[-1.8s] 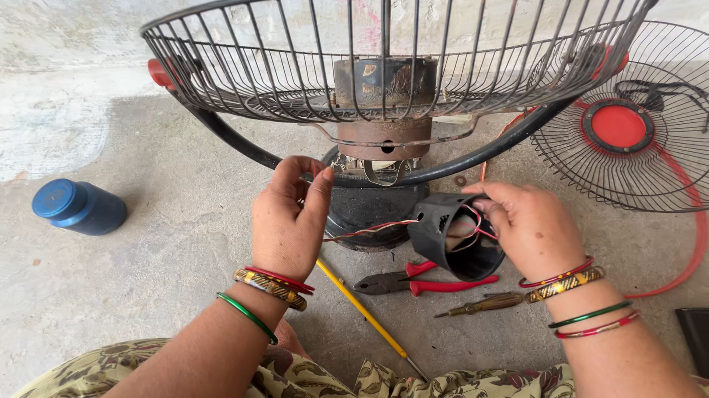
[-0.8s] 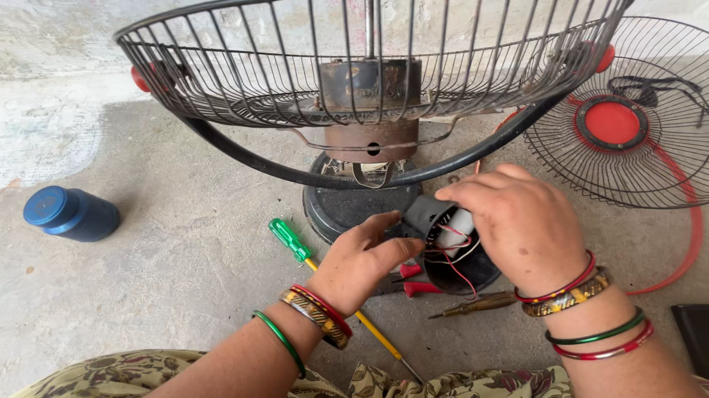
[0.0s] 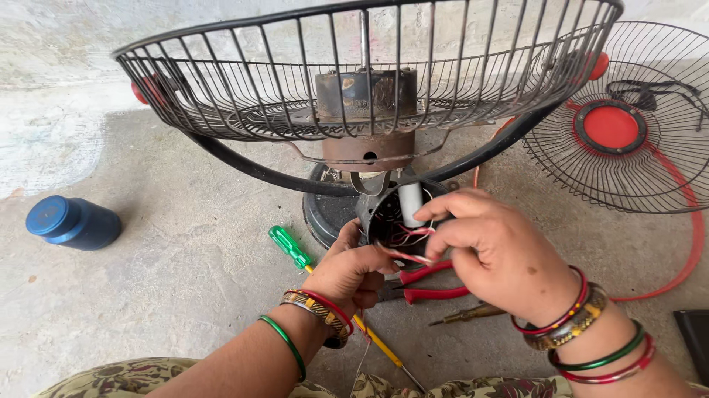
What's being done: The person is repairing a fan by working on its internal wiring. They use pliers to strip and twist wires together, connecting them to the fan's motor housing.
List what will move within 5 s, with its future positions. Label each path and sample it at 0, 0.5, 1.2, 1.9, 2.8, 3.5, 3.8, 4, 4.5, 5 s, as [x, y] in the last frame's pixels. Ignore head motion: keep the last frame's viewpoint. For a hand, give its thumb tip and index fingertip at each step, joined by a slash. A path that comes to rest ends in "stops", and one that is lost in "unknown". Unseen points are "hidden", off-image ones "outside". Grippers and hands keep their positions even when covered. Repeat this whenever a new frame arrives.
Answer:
black plastic motor cover with capacitor and wires: [403, 221] [407, 230] [411, 225] [418, 241] [411, 241] [412, 233] [413, 242] [412, 242] [409, 241] [418, 236]
left hand: [387, 263]/[364, 221] [387, 277]/[379, 223] [389, 282]/[384, 220] [386, 295]/[383, 242] [392, 299]/[389, 247] [398, 296]/[370, 240] [404, 300]/[368, 244] [402, 298]/[364, 242] [396, 299]/[363, 242] [403, 291]/[372, 229]
right hand: [457, 248]/[440, 254] [451, 252]/[416, 233] [425, 268]/[410, 263] [417, 259]/[412, 257] [409, 267]/[401, 254] [424, 264]/[403, 255] [422, 265]/[409, 263] [408, 276]/[404, 267] [418, 272]/[404, 272] [423, 270]/[414, 271]

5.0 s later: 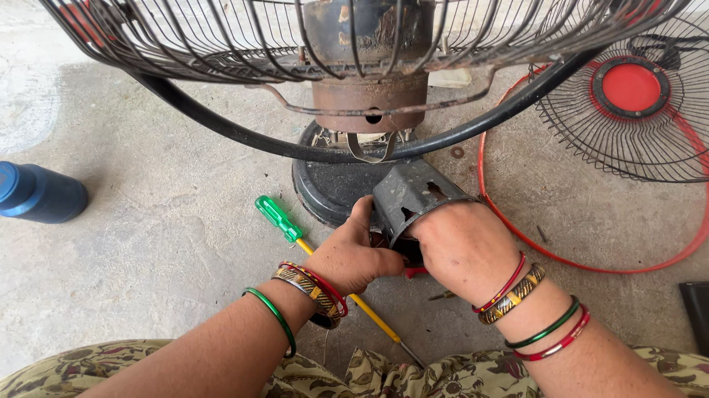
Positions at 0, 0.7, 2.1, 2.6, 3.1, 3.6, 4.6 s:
black plastic motor cover with capacitor and wires: [421, 205] [425, 204] [430, 215] [425, 215] [420, 207] [422, 209] [412, 217]
left hand: [405, 263]/[369, 197] [409, 266]/[379, 195] [408, 275]/[376, 209] [396, 274]/[366, 207] [400, 273]/[377, 203] [396, 271]/[381, 209] [395, 273]/[367, 208]
right hand: [426, 241]/[416, 241] [414, 228]/[406, 217] [418, 231]/[411, 223] [418, 233]/[404, 216] [403, 230]/[396, 222] [405, 236]/[398, 227] [410, 229]/[404, 215]

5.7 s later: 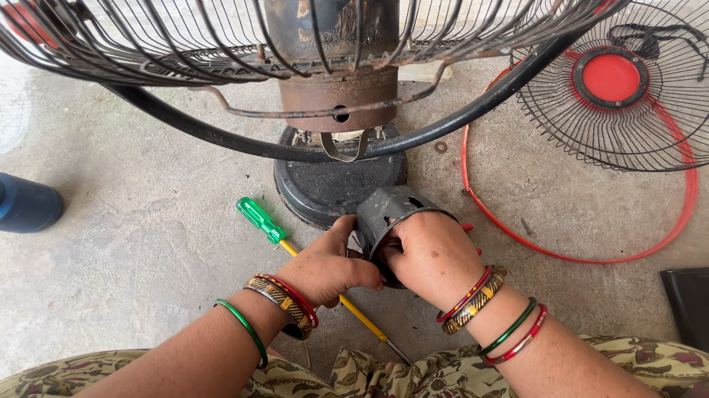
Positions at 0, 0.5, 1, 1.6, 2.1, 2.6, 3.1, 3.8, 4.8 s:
black plastic motor cover with capacitor and wires: [401, 223] [398, 217] [405, 212] [382, 221] [360, 196] [361, 195] [370, 201] [394, 220] [383, 208]
left hand: [376, 281]/[359, 223] [373, 278]/[355, 209] [382, 280]/[367, 216] [363, 225]/[352, 249] [346, 218]/[350, 230] [349, 218]/[345, 234] [351, 218]/[351, 232] [356, 222]/[355, 195] [344, 218]/[325, 174]
right hand: [385, 251]/[384, 249] [392, 243]/[385, 238] [388, 241]/[388, 237] [478, 162]/[463, 147] [387, 232]/[376, 226] [386, 236]/[372, 242] [387, 242]/[373, 234] [403, 242]/[417, 221] [459, 174]/[449, 150]

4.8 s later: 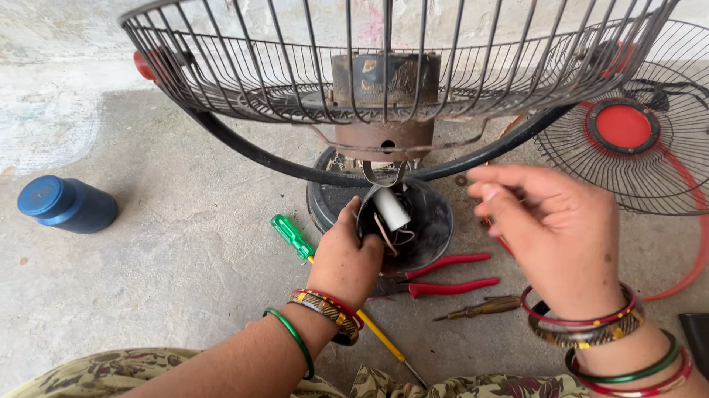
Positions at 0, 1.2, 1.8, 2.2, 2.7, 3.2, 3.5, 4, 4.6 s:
black plastic motor cover with capacitor and wires: [405, 226] [426, 199] [428, 202] [426, 200] [420, 215] [414, 220] [438, 207] [469, 203] [472, 198]
left hand: [369, 232]/[353, 192] [386, 219]/[395, 224] [396, 211]/[405, 203] [387, 212]/[395, 213] [383, 210]/[392, 210] [394, 233]/[385, 216] [375, 186]/[375, 205] [356, 246]/[358, 216] [453, 348]/[460, 302]
right hand: [480, 198]/[472, 177] [418, 264]/[410, 219] [420, 262]/[401, 256] [407, 259]/[401, 257] [471, 203]/[443, 175] [454, 219]/[443, 179] [482, 193]/[472, 168] [526, 171]/[494, 178] [528, 178]/[485, 177]

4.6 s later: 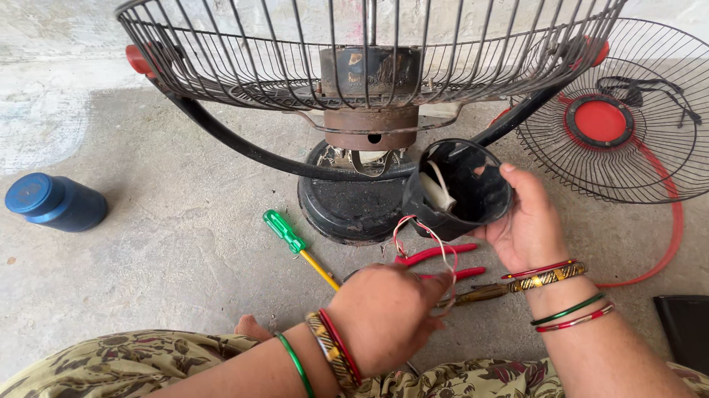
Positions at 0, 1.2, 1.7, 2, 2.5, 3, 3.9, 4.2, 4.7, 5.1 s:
black plastic motor cover with capacitor and wires: [458, 190] [447, 198] [442, 199] [440, 206] [450, 197] [440, 188] [422, 235] [420, 236] [418, 229] [418, 229]
left hand: [441, 328]/[448, 286] [403, 242]/[410, 242] [415, 256]/[409, 256] [407, 259]/[406, 265] [393, 259]/[391, 256] [400, 260]/[397, 257] [376, 233]/[383, 237] [366, 231]/[377, 235] [365, 245]/[353, 218] [361, 248]/[355, 248]
right hand: [509, 170]/[470, 170] [500, 169]/[458, 157] [497, 172]/[455, 159] [493, 177]/[451, 161] [502, 166]/[466, 158] [489, 166]/[459, 165] [434, 211]/[424, 197] [423, 242]/[417, 235] [388, 266]/[402, 265] [388, 266]/[402, 265]

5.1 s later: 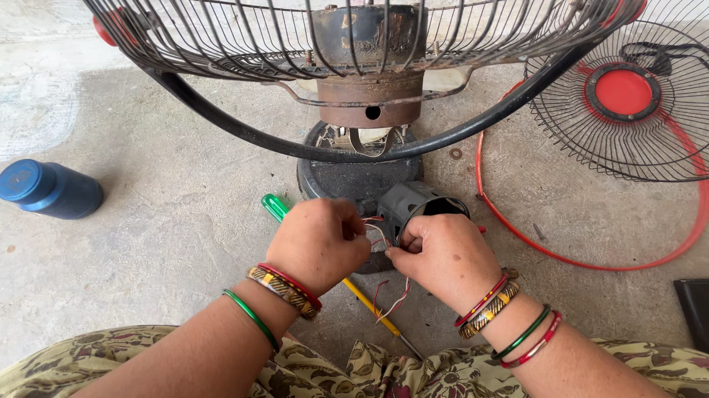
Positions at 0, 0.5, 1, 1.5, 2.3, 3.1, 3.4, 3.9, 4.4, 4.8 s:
black plastic motor cover with capacitor and wires: [422, 217] [424, 216] [423, 214] [421, 214] [422, 215] [426, 192] [415, 225] [423, 225] [414, 218] [425, 220]
left hand: [361, 238]/[355, 237] [377, 233]/[375, 232] [368, 218]/[375, 211] [371, 213]/[374, 208] [354, 212]/[355, 210] [379, 203]/[370, 200] [374, 190]/[369, 208] [387, 188]/[385, 203] [376, 183]/[375, 194] [399, 200]/[402, 195]
right hand: [390, 256]/[406, 254] [384, 260]/[398, 255] [404, 240]/[411, 237] [402, 250]/[410, 247] [400, 251]/[406, 248] [402, 238]/[437, 240] [397, 221]/[399, 193] [405, 198]/[409, 191] [399, 203]/[402, 196] [411, 187]/[416, 183]

